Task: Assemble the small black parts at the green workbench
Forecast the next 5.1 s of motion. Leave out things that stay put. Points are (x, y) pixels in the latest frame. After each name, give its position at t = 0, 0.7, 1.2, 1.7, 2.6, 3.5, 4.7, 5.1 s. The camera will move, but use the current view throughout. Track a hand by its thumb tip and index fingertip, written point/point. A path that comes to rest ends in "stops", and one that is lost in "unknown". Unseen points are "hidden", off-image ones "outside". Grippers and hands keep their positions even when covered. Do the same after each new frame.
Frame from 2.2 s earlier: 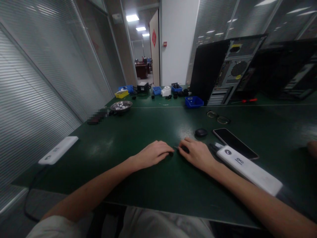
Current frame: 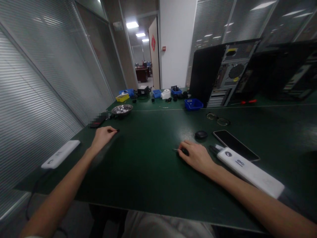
small black plastic part: (118, 131) (167, 151) (167, 152) (168, 154) (170, 151) (117, 121) hidden hidden
left hand: (116, 132)/(117, 132) (165, 154)/(169, 150) (165, 154)/(169, 152) (166, 154)/(171, 153) (167, 154)/(175, 150) (118, 122)/(118, 119) (117, 122)/(118, 121) (116, 123)/(119, 122)
right hand: (180, 150)/(181, 151) (176, 153)/(176, 154) (176, 153)/(176, 154) (174, 154)/(173, 155) (180, 149)/(181, 150) stops

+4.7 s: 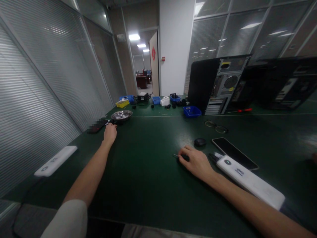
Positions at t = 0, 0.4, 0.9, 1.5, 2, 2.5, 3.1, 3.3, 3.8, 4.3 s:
small black plastic part: hidden hidden hidden hidden hidden hidden (117, 127) (118, 127) (162, 141) (169, 157)
left hand: (116, 128)/(118, 127) (115, 129)/(118, 128) (115, 127)/(116, 128) (115, 129)/(116, 128) (115, 129)/(114, 129) (115, 128)/(115, 128) (116, 128)/(117, 127) (118, 129)/(118, 128) (158, 141)/(159, 140) (167, 158)/(168, 157)

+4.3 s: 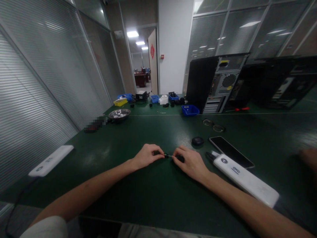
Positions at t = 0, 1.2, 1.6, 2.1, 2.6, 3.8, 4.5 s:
small black plastic part: (166, 156) (167, 158) (170, 157) (139, 130) (112, 127) hidden hidden
small black plastic part: hidden hidden hidden hidden hidden (112, 127) (169, 155)
left hand: (164, 157)/(165, 156) (165, 161)/(175, 153) (168, 160)/(173, 157) (137, 132)/(139, 130) (113, 128)/(114, 126) (113, 128)/(112, 128) (168, 158)/(167, 156)

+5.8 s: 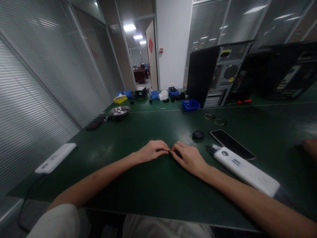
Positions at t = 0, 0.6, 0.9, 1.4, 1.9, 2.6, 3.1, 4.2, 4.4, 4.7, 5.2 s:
small black plastic part: (169, 152) (170, 150) (169, 150) (168, 145) (110, 125) hidden hidden hidden hidden hidden hidden
left hand: (168, 154)/(172, 152) (167, 153)/(175, 147) (166, 151)/(173, 148) (165, 145)/(171, 143) (112, 126)/(113, 124) (110, 125)/(112, 124) (110, 125)/(112, 124) (109, 125)/(109, 123) (108, 125)/(109, 124) (110, 126)/(110, 125) (108, 125)/(108, 124)
right hand: (173, 152)/(174, 153) (176, 149)/(177, 150) (179, 149)/(182, 150) stops

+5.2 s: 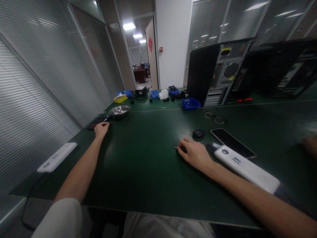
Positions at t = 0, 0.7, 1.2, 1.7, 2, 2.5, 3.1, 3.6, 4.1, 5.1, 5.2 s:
small black plastic part: hidden hidden hidden hidden hidden (111, 124) (111, 124) (168, 146) (171, 149) stops
left hand: (108, 124)/(108, 124) (110, 124)/(109, 124) (110, 124)/(110, 124) (109, 125)/(110, 125) (110, 125)/(110, 125) (110, 124)/(109, 125) (111, 125)/(111, 123) (165, 142)/(165, 142) (169, 150)/(172, 147) (170, 151)/(178, 145) (170, 150)/(177, 144)

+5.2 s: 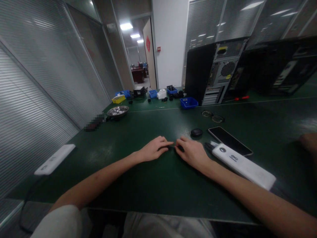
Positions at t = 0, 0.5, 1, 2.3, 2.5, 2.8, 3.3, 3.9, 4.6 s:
small black plastic part: (169, 147) (169, 148) (115, 125) hidden hidden hidden hidden hidden hidden
small black plastic part: hidden hidden hidden hidden hidden (116, 126) (168, 150) stops
left hand: (168, 150)/(175, 144) (167, 148)/(173, 145) (116, 126)/(118, 124) (116, 125)/(117, 126) (116, 126)/(117, 127) (117, 126)/(117, 126) (167, 153)/(167, 151) (165, 151)/(169, 148) (165, 151)/(171, 146)

